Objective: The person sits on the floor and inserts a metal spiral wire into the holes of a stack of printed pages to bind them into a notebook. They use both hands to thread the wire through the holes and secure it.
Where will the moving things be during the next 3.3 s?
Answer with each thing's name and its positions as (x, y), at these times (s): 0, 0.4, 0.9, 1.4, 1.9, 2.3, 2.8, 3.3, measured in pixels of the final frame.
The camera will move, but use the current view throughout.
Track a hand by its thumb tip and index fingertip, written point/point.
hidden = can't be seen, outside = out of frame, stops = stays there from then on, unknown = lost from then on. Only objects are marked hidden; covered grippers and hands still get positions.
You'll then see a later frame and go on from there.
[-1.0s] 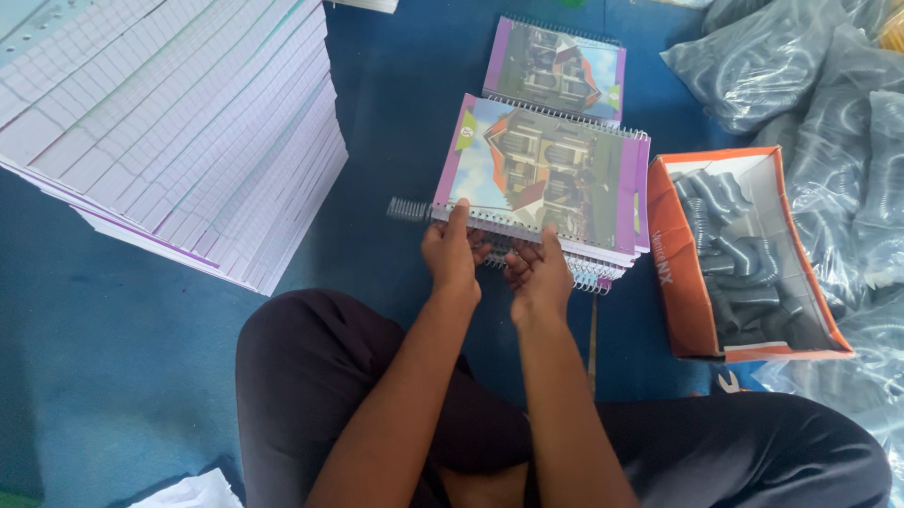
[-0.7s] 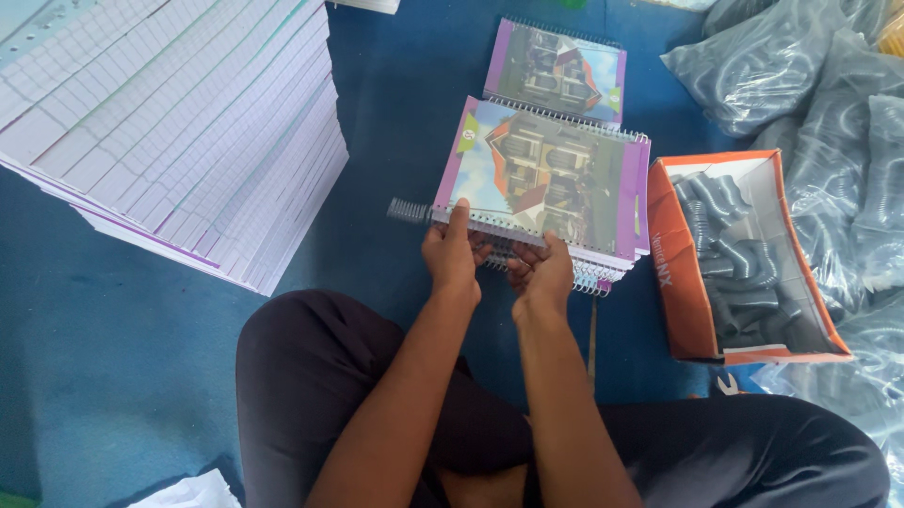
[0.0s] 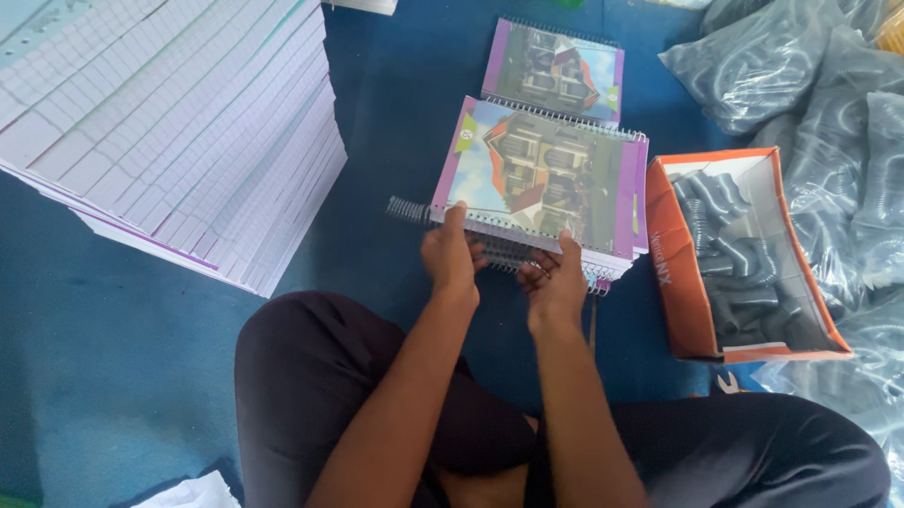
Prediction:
purple notebook with house picture cover: (538, 176) (543, 184) (545, 189) (547, 195) (542, 196) (545, 185) (545, 180) (535, 192)
metal spiral binding wire: (477, 224) (512, 240) (518, 247) (524, 250) (517, 253) (512, 244) (517, 242) (481, 247)
left hand: (460, 204)/(464, 224) (513, 189)/(502, 217) (583, 156)/(590, 142) (578, 156)/(576, 150) (590, 174)/(575, 150) (602, 126)/(583, 94) (516, 196)/(518, 205) (444, 239)/(447, 240)
right hand: (568, 234)/(543, 245) (567, 243)/(556, 248) (571, 251)/(558, 255) (577, 265)/(555, 255) (578, 252)/(553, 255) (554, 257)/(546, 255) (543, 251)/(535, 254) (539, 256)/(528, 258)

